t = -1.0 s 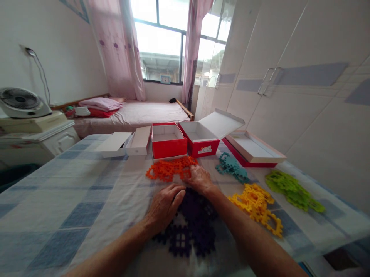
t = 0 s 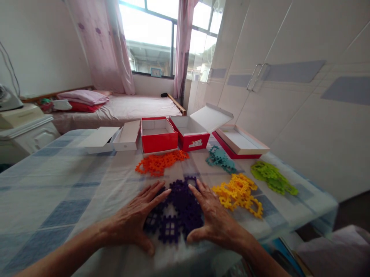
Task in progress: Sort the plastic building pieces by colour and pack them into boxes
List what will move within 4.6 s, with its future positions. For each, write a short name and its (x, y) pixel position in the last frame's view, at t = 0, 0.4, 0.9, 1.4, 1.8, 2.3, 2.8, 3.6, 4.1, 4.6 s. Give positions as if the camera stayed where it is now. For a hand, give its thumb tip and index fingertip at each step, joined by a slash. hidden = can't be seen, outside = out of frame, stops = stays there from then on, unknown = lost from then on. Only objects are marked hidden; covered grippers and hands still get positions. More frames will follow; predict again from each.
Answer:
pile of purple building pieces: (175, 211) (178, 204) (183, 200) stops
bunch of yellow building pieces: hidden hidden hidden hidden (238, 183) (240, 182) (249, 178) (240, 138) (242, 141) (242, 141)
small yellow building piece: hidden hidden hidden hidden hidden hidden hidden (242, 174) (241, 174) (251, 136)
left hand: (154, 253)/(169, 191) (166, 240)/(172, 186) (188, 191)/(191, 175) (168, 170)/(173, 172) (166, 171)/(172, 174) stops
right hand: (188, 245)/(190, 187) (188, 228)/(191, 186) (241, 185)/(241, 176) (240, 182)/(239, 174) (239, 184)/(238, 175) (240, 183)/(237, 175) (250, 175)/(247, 174) (249, 135)/(249, 135) (242, 179)/(241, 173) (248, 140)/(254, 136)

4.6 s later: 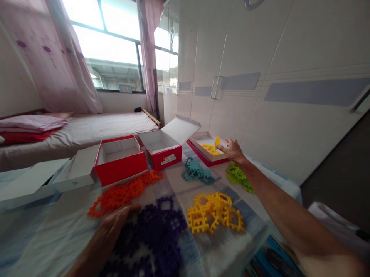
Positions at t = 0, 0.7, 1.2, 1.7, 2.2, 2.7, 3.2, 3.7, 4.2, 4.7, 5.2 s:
small yellow building piece: (217, 142) (224, 151) (224, 151) hidden hidden hidden hidden hidden hidden hidden hidden
bunch of yellow building pieces: (218, 208) (217, 209) (220, 195) (220, 144) (219, 150) (219, 150) hidden hidden hidden hidden hidden
bunch of yellow building pieces: hidden hidden hidden (213, 198) (213, 198) (212, 195) (205, 188) (213, 185) (207, 149) stops
bunch of yellow building pieces: (198, 219) (198, 219) (198, 219) (198, 219) (198, 219) (198, 219) (198, 219) (198, 219) (198, 219) (196, 215) (198, 210)
right hand: (216, 147)/(220, 142) (216, 222)/(209, 196) (216, 198)/(215, 184) (223, 130)/(219, 137) (225, 193)/(221, 182) (217, 202)/(214, 188) (211, 198)/(203, 185) (217, 183)/(209, 179) (208, 150)/(207, 148) (195, 234)/(190, 195) (196, 222)/(194, 200)

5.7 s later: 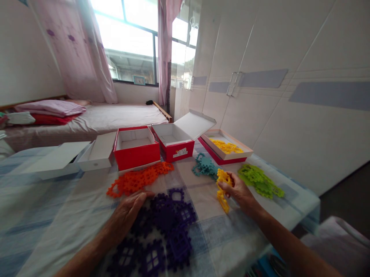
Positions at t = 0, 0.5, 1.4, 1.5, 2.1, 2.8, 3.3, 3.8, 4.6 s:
shallow cream box tray: (226, 145) (226, 145) (226, 145) (226, 145) (232, 141) (247, 147) (230, 141) (229, 137) (228, 147)
crimson lid with white flower drawing: (223, 161) (223, 161) (223, 161) (223, 161) (223, 161) (228, 160) (231, 160) (253, 149) (248, 139)
bunch of yellow building pieces: (224, 182) (225, 147) hidden hidden hidden hidden hidden hidden hidden
yellow square frame piece: (223, 202) (214, 208) (229, 152) (230, 146) hidden hidden hidden hidden hidden
left hand: (145, 196)/(155, 197) (146, 195)/(155, 197) (145, 195)/(155, 197) (145, 195)/(155, 196) (159, 195)/(168, 195) (230, 159)/(232, 163) (215, 147)/(214, 147) (212, 144)/(212, 145) (220, 145)/(223, 150)
right hand: (219, 181)/(221, 175) (226, 141)/(232, 138) (225, 155)/(229, 151) (228, 148)/(233, 145) (228, 154)/(228, 156) (232, 174)/(231, 171) (237, 164)/(233, 155) (237, 151)/(235, 146) (275, 145)/(276, 148)

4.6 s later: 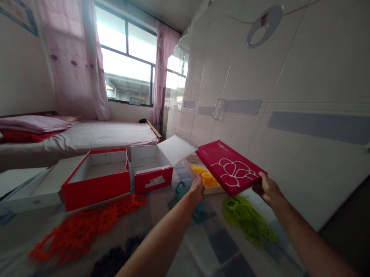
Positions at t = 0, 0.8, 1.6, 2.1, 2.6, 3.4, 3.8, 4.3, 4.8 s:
crimson lid with white flower drawing: (230, 165) (211, 170) (213, 169) (213, 166) (214, 164) (226, 175) stops
red shoebox with hinged lid: (151, 168) (151, 168) (151, 168) (151, 168) (151, 168) (151, 168) (151, 168) (150, 169) (180, 173)
right hand: (258, 173)/(259, 177) (234, 176)/(231, 179) (206, 192)/(212, 175) (210, 178)/(214, 170) (208, 175)/(213, 169) (177, 189)/(178, 179) (171, 196)/(171, 187) (156, 180)/(158, 171) (191, 182)/(192, 174)

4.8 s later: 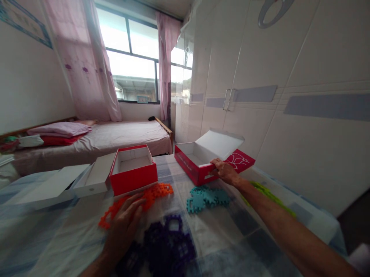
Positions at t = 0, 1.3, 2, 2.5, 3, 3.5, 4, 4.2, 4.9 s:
red shoebox with hinged lid: (198, 164) (206, 165) stops
bunch of lime green building pieces: (266, 195) (268, 200) (248, 189) (263, 181) (216, 148) (202, 163) stops
lime green building piece: hidden hidden hidden hidden hidden (246, 188) (243, 184) (252, 181) hidden
left hand: (141, 209)/(146, 202) (156, 226)/(164, 213) outside (159, 233)/(168, 224) (153, 220)/(158, 217) stops
right hand: (210, 171)/(210, 165) (244, 188)/(247, 178) (247, 190)/(251, 181) (254, 178)/(262, 174) (209, 146)/(216, 140) (247, 183)/(251, 176) (242, 186)/(242, 181) (246, 181)/(247, 179) (244, 175)/(246, 169)

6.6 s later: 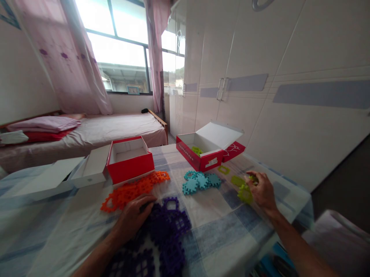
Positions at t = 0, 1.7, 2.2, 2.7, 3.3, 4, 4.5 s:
pair of lime green building pieces: (236, 181) (236, 181) (227, 166) (229, 165) hidden hidden hidden
right hand: (248, 177)/(247, 173) (231, 170)/(233, 168) (226, 170)/(228, 167) (225, 165)/(229, 163) (231, 137)/(247, 136) (220, 143)/(229, 133) (205, 145)/(207, 133)

